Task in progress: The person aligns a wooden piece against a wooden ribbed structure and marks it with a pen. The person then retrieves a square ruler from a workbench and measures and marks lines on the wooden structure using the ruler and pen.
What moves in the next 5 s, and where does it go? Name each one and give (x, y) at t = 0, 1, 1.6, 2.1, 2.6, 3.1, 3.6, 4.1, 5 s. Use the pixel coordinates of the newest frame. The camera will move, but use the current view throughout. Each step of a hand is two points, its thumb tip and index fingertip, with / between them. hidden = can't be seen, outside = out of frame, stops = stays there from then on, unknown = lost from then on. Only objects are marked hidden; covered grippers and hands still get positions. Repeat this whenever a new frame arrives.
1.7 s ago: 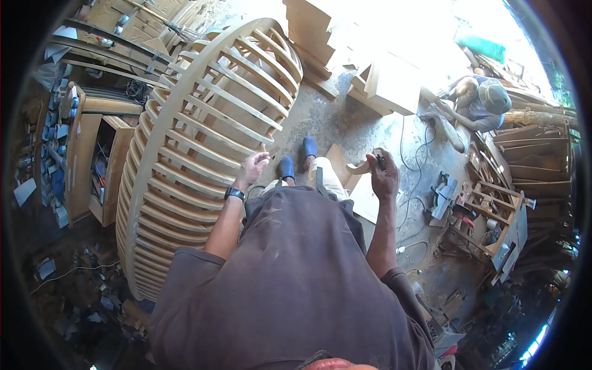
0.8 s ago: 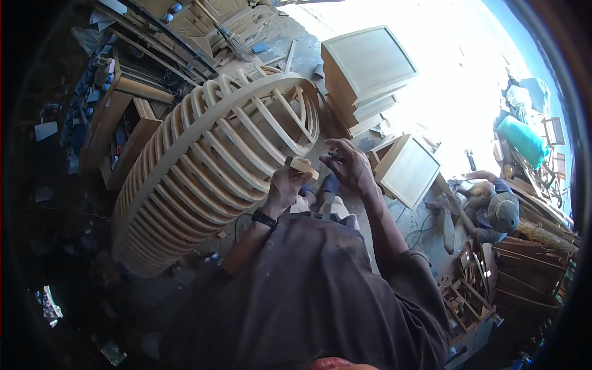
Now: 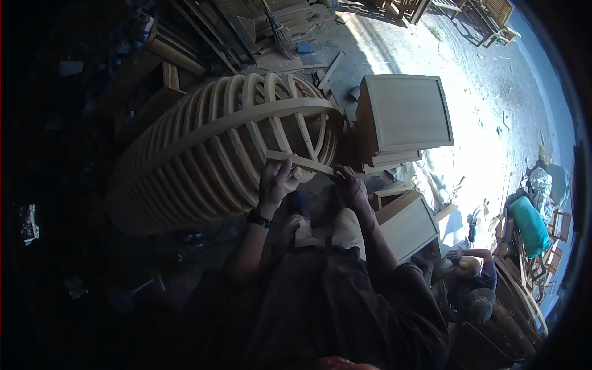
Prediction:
curved wooden piece: (302, 163) (330, 121) (326, 125) (329, 125) (321, 120) (321, 129) stops
black pen: (340, 176) hidden (342, 146) (346, 147) (344, 139) (339, 138) (340, 138) (340, 138) (335, 133)
left hand: (287, 160)/(291, 155) (302, 143)/(302, 132) (314, 150)/(316, 141) (309, 145)/(311, 134) (306, 135)/(307, 121) (306, 131)/(304, 123) stops
right hand: (334, 179)/(336, 169) (341, 140)/(344, 133) (340, 144)/(342, 138) (343, 145)/(344, 138) (341, 136)/(341, 129) (336, 137)/(337, 130) (336, 138)/(336, 130) (336, 136)/(337, 129) (332, 134)/(335, 126)

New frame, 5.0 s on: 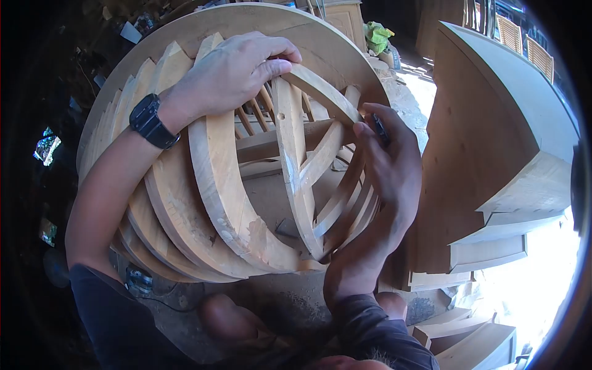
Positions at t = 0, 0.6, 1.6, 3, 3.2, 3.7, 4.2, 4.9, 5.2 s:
curved wooden piece: (335, 98) (338, 98) (342, 103) (356, 123) (358, 125) (357, 121) stops
black pen: (378, 127) (362, 133) (382, 140) (377, 140) (383, 139) (384, 141) (386, 141) (389, 134) (390, 130)
left hand: (286, 63)/(290, 56) (281, 59)/(289, 51) (285, 69)/(289, 56) (291, 71)/(299, 58) (291, 70)/(298, 58) (296, 71)/(300, 58) (295, 70)/(297, 61) (290, 69)/(296, 59) (285, 66)/(293, 56)
right hand: (372, 120)/(381, 107) (364, 139)/(362, 113) (376, 149)/(376, 133) (374, 158)/(373, 141) (378, 165)/(379, 150) (381, 166)/(374, 137) (380, 164)/(375, 139) (396, 107)/(387, 106) (441, 99)/(405, 111)

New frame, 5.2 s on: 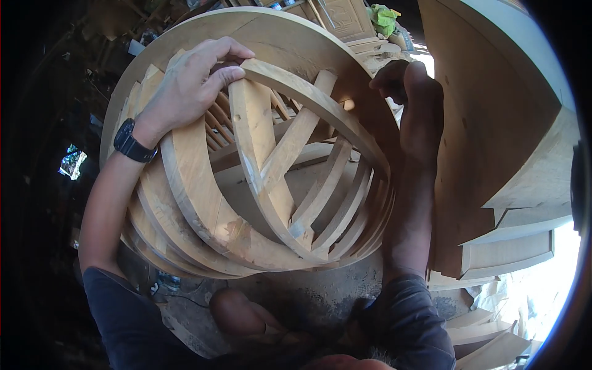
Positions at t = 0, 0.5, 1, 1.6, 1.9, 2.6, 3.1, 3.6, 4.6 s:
curved wooden piece: (326, 106) (296, 102) (292, 98) (98, 141) hidden (56, 323) (119, 365) hidden hidden
black pen: (364, 111) (361, 102) hidden hidden hidden (22, 157) (48, 217) (66, 244) hidden
left hand: (235, 67)/(244, 54) (234, 71)/(235, 58) (233, 70)/(236, 59) (110, 124)/(106, 104) (33, 104)/(39, 93) (51, 297)/(60, 299) (111, 351)/(120, 356) (114, 355)/(114, 352) (99, 304)/(103, 304)
right hand: (409, 59)/(377, 85) (325, 100)/(332, 92) (372, 71)/(358, 81) (199, 130)/(246, 66) (97, 128)/(173, 127) (21, 167)/(25, 157) (55, 186)/(60, 181) (65, 245)/(67, 242) (118, 241)/(122, 238)

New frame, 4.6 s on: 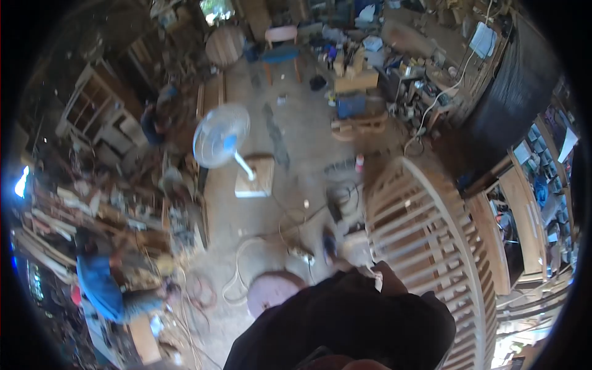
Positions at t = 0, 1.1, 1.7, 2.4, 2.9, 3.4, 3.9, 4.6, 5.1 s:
curved wooden piece: hidden hidden hidden hidden hidden (476, 124) (487, 132) (486, 135) (489, 137)
black pen: hidden hidden hidden (437, 127) (484, 166) (503, 171) hidden hidden hidden
left hand: (258, 303)/(264, 304) (279, 104)/(280, 107) (337, 81)/(335, 84) (431, 82)/(427, 85) (451, 111)/(447, 111) (483, 127)/(478, 128) (497, 139)/(492, 140) (494, 142)/(490, 143) (495, 134)/(491, 136)
right hand: (368, 264)/(373, 263) (379, 153)/(377, 157) (397, 110)/(397, 113) (436, 124)/(433, 126) (480, 158)/(476, 159) (505, 170)/(502, 172) (519, 177)/(517, 181) (522, 190)/(519, 193) (528, 214)/(524, 215)

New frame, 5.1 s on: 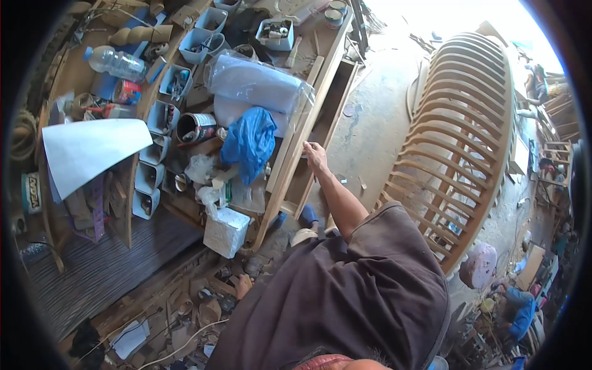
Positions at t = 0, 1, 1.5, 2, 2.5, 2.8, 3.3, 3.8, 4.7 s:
curved wooden piece: (257, 279) (269, 279) hidden hidden hidden hidden hidden hidden (278, 261)
black pen: hidden hidden hidden (336, 150) (333, 157) (335, 157) (340, 160) (340, 162) (360, 176)
wooden drawer with hand tools and plastic bag: hidden hidden hidden (300, 146) (300, 146) (301, 153) (305, 144) (303, 151) (317, 149)
left hand: (239, 274)/(248, 275) (261, 272)/(270, 273) (266, 272)/(275, 272) (264, 265)/(268, 266) (273, 266)/(276, 268) (274, 269)/(277, 272) (279, 272)/(283, 274) (284, 273)/(285, 275) (276, 251)/(285, 254)
right hand: (304, 142)/(304, 145) (301, 135)/(306, 135) (301, 135)/(307, 133) (309, 160)/(299, 146) (312, 166)/(294, 156) (314, 166)/(295, 157) (318, 168)/(301, 159) (318, 168)/(301, 161) (336, 180)/(322, 169)

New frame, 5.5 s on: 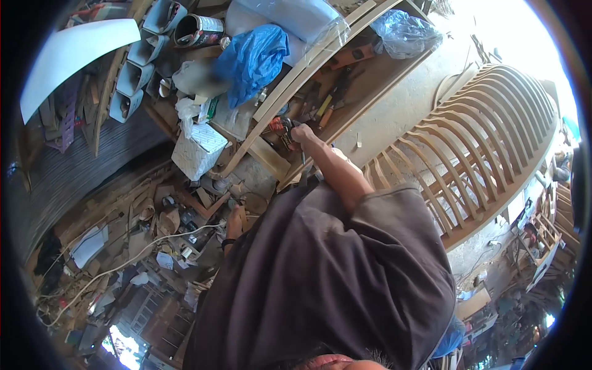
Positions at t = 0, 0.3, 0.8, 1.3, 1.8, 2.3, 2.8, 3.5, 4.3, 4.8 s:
curved wooden piece: (239, 221) (237, 232) (217, 283) (232, 197) (233, 178) (230, 197) (201, 212) (212, 216) (272, 178) (409, 56)
black pen: (303, 155) hidden hidden hidden hidden hidden hidden hidden (334, 118) (443, 104)
metal square ruler: hidden hidden (318, 118) (334, 103) (292, 113) (250, 155) (210, 178) (208, 159) (291, 105) (440, 30)
wooden drawer with hand tools and plastic bag: (342, 92) (342, 92) (342, 92) (342, 92) (342, 92) (342, 92) (311, 110) (323, 70) (348, 56) (348, 56)
left hand: (236, 206)/(245, 209) (222, 212)/(234, 214) (239, 220)/(246, 223) (224, 181)/(238, 186) (241, 172)/(243, 163) (233, 170)/(238, 162) (192, 194)/(196, 181) (179, 195)/(182, 179) (236, 138)/(245, 122) (417, 12)/(412, 15)
right hand: (285, 135)/(287, 135) (287, 133)/(305, 127) (297, 125)/(305, 126) (319, 105)/(326, 110) (271, 120)/(285, 120) (234, 193)/(250, 176) (336, 128)/(341, 134) (284, 110)/(282, 110) (327, 90)/(322, 91) (459, 83)/(454, 81)

